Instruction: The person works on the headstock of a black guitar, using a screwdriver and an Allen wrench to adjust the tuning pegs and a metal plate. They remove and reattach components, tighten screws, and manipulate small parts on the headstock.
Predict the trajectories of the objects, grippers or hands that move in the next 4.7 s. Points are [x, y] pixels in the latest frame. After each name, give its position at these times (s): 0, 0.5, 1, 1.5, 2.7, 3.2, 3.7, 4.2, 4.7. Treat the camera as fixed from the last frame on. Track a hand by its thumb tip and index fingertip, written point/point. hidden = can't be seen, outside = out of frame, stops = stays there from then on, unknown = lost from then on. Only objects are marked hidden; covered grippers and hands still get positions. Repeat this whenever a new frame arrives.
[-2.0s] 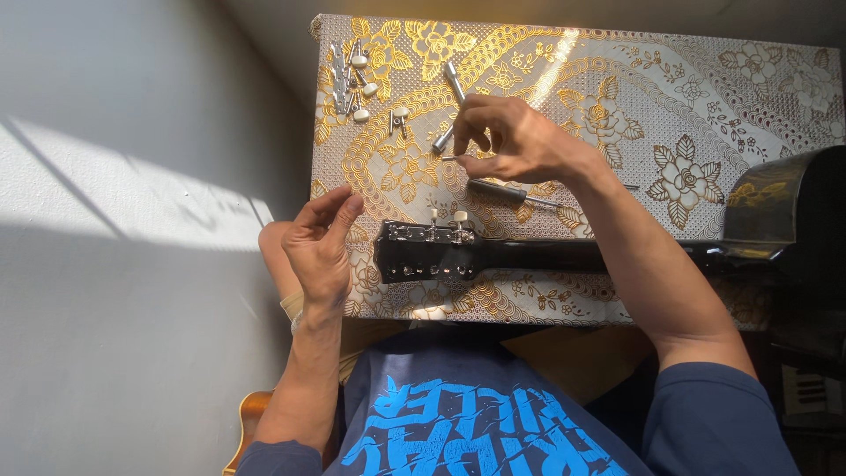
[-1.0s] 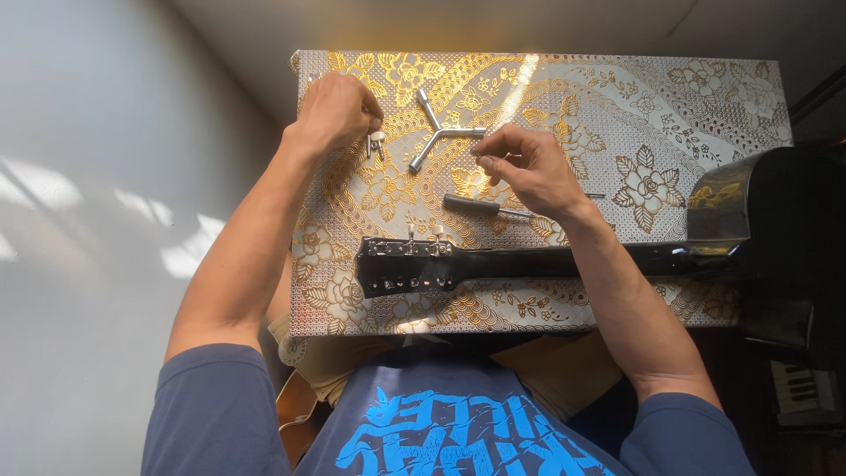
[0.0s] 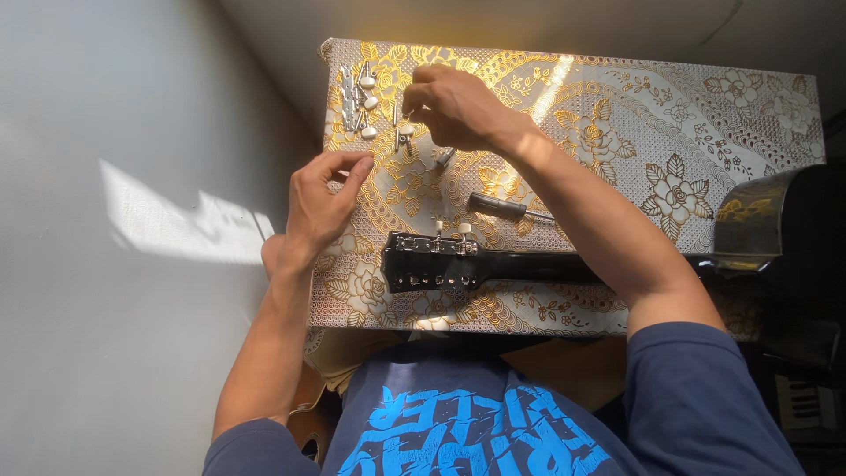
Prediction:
black-handled screwdriver: [510, 210] [510, 210] [510, 210] [510, 210] [534, 176] [528, 235] [520, 242] stops
tuning peg with white knob: [439, 229] [441, 230] [447, 228] [414, 114] [420, 110] stops
left hand: [370, 163]/[373, 159] [434, 244]/[422, 212] [433, 242]/[421, 213] [383, 122]/[380, 119] [461, 246]/[463, 230] [472, 259]/[472, 235] [443, 233]/[442, 211] [439, 285]/[462, 225] [431, 252]/[463, 223]
right hand: [412, 108]/[413, 119] [443, 227]/[434, 223] [434, 229]/[439, 228] [434, 98]/[414, 105] [532, 186]/[524, 149] [526, 240]/[543, 213] [518, 245]/[532, 222] [518, 250]/[537, 223] [506, 244]/[530, 222]

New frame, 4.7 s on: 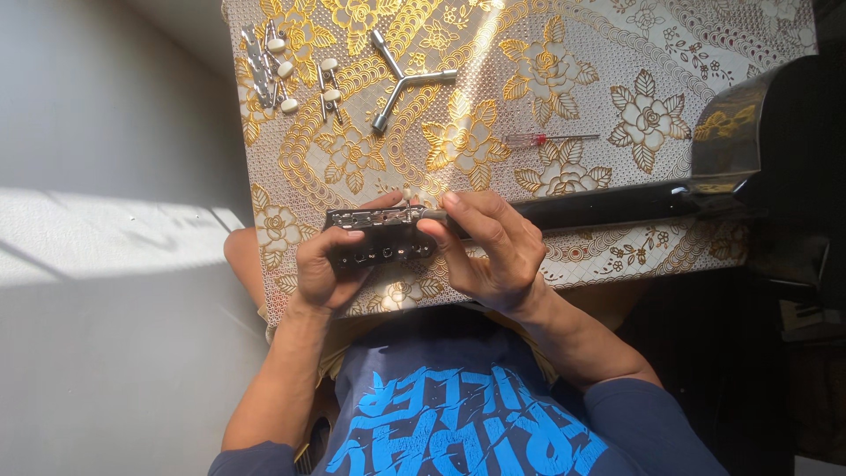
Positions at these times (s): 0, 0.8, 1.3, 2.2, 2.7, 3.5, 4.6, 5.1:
black-handled screwdriver: [443, 217] [436, 209] [433, 207] [437, 216] [431, 219] [424, 211] [435, 206] [437, 206]
left hand: [360, 236]/[398, 194] [371, 232]/[390, 201] [370, 227]/[387, 199] [354, 232]/[399, 202] [391, 231]/[410, 192] [405, 226]/[413, 206] [412, 222]/[404, 207] [410, 222]/[406, 206]
right hand: [426, 221]/[441, 194] [427, 209]/[434, 183] [424, 204]/[428, 186] [428, 213]/[426, 189] [425, 225]/[417, 204] [418, 216]/[422, 200] [428, 211]/[444, 197] [429, 212]/[443, 201]

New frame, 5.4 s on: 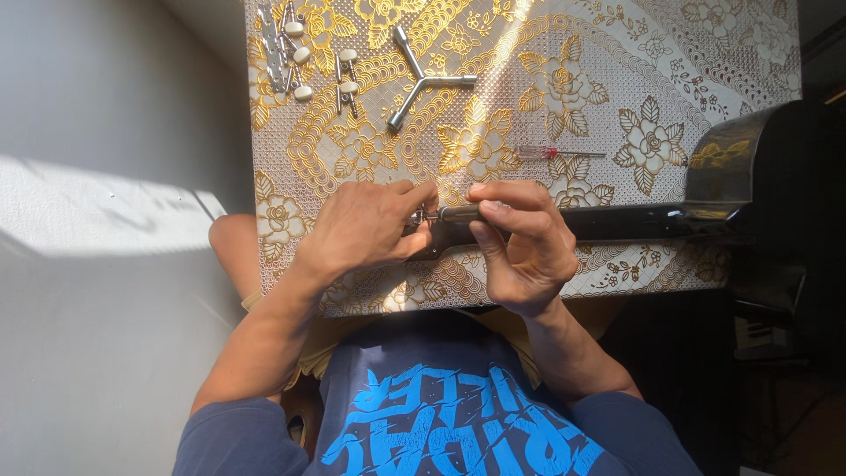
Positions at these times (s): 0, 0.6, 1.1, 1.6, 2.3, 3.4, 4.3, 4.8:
right hand: [471, 220]/[482, 211] [470, 224]/[486, 209] [467, 228]/[480, 211] [464, 227]/[484, 209] [471, 218]/[478, 203] [467, 224]/[481, 208] [481, 218]/[493, 211] [486, 219]/[501, 210]

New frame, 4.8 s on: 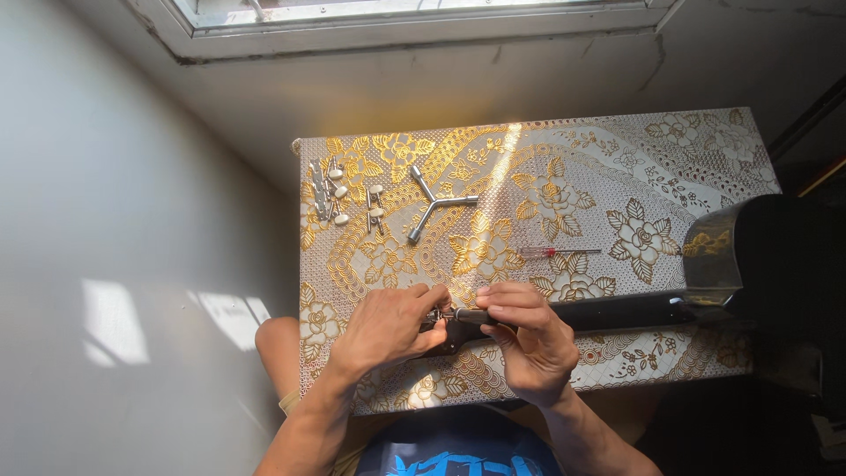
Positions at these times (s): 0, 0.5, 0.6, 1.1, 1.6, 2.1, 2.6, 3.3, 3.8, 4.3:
right hand: [483, 323]/[492, 315] [475, 324]/[484, 310] [467, 327]/[487, 312] [465, 327]/[480, 312] [467, 322]/[482, 310] [467, 320]/[486, 309] [466, 324]/[481, 313] [479, 319]/[484, 307] [474, 324]/[479, 315] [465, 329]/[478, 317]

